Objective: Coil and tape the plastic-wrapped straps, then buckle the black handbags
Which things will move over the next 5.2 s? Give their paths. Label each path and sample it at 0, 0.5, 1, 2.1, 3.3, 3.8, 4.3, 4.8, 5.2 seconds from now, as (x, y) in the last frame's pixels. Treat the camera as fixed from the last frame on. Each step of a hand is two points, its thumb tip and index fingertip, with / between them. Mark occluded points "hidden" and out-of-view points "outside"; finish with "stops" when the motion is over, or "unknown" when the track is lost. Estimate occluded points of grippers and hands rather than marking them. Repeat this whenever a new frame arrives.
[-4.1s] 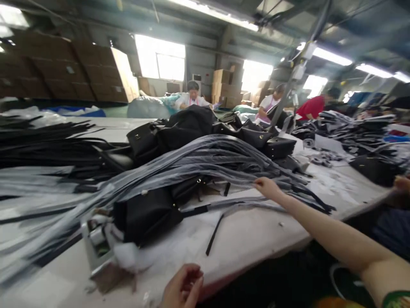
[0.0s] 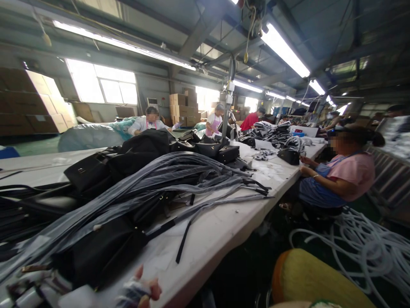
plastic-wrapped strap: hidden (177, 289) outside (165, 307) outside outside outside outside outside
white paper strip: hidden hidden hidden hidden hidden (178, 209) (192, 282) outside outside

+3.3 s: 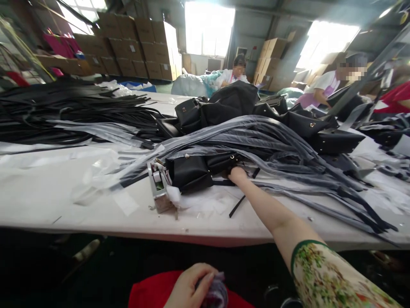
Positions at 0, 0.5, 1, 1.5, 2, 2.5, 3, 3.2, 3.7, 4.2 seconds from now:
plastic-wrapped strap: (217, 293) (216, 300) (216, 306) (216, 303) outside outside outside outside outside (212, 304)
white paper strip: hidden (241, 173) (239, 240) (225, 273) (231, 266) outside (235, 295) outside hidden hidden
left hand: (214, 273)/(219, 279) (217, 273)/(222, 281) (218, 278)/(224, 283) (215, 285)/(219, 291) (212, 295)/(216, 299) (217, 291)/(222, 294) (216, 289)/(221, 290) (216, 284)/(220, 286) unknown
right hand: (228, 174)/(232, 173) (239, 172)/(241, 172) (248, 226)/(241, 222) (225, 279)/(220, 273) (227, 279)/(225, 272) outside (246, 284)/(247, 286) (245, 305)/(245, 303) unknown

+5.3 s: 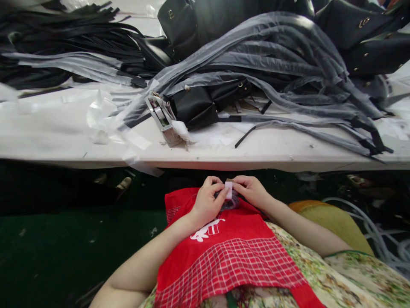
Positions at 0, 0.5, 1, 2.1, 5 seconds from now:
plastic-wrapped strap: (229, 198) (223, 198) (210, 191) (189, 193) outside
white paper strip: (229, 190) (226, 195) (211, 186) (189, 189) hidden
black bag with green lettering: (234, 12) (234, 12) (234, 12) (234, 12) outside
left hand: (227, 189)/(228, 195) (229, 190)/(222, 193) (215, 187)/(217, 178) (190, 192)/(190, 181) unknown
right hand: (231, 185)/(232, 192) (227, 189)/(224, 187) (220, 202)/(211, 183) (164, 142)/(171, 146) outside

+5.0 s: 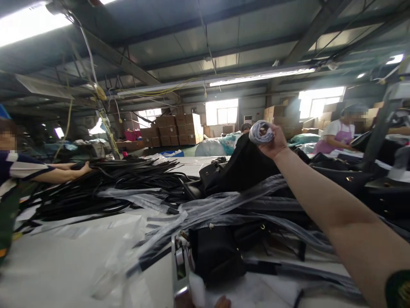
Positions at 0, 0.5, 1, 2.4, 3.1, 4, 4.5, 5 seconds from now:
plastic-wrapped strap: (261, 133) (358, 234) outside hidden outside outside hidden hidden
black bag with green lettering: (247, 163) (388, 264) outside outside outside outside outside outside

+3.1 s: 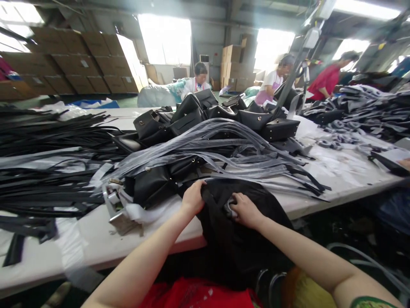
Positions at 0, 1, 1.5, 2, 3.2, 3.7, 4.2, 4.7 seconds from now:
black bag with green lettering: (240, 224) (221, 216) (217, 190) (226, 200) (238, 212) (242, 223) stops
plastic-wrapped strap: hidden hidden hidden hidden hidden (186, 141) (212, 178) (290, 283)
left hand: (204, 190)/(205, 184) (223, 182)/(221, 181) (216, 167)/(218, 169) (210, 184)/(209, 178) (196, 203)/(196, 194) (187, 223)/(188, 213) (187, 188)/(189, 168) (233, 262)/(234, 265)
right hand: (234, 215)/(231, 207) (223, 216)/(219, 211) unknown

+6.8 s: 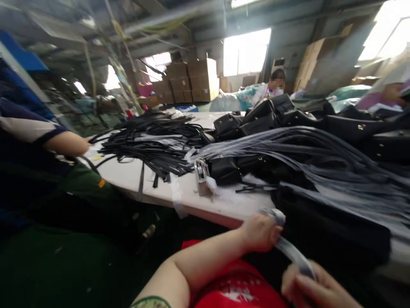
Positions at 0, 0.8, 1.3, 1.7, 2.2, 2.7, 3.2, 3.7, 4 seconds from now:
plastic-wrapped strap: (286, 240) (293, 231) (272, 226) (263, 226) (259, 271) (233, 257) (222, 249) (230, 251) (233, 254)
white paper strip: hidden hidden hidden hidden hidden hidden (214, 192) (250, 224) (251, 240)
left hand: (289, 232)/(284, 231) (284, 217)/(290, 249) (283, 234)/(268, 234) (257, 199)/(272, 223) (265, 247)/(265, 238) (238, 247)/(243, 253) (224, 231)/(230, 238) (232, 233)/(239, 240) (237, 237)/(244, 243)
right hand: (287, 266)/(280, 282) (301, 235)/(298, 213) (289, 234)/(287, 245) (275, 223)/(256, 231) (260, 263)/(259, 266) (232, 244)/(234, 243) (216, 198)/(218, 201) (266, 216)/(268, 217) (268, 235)/(271, 239)

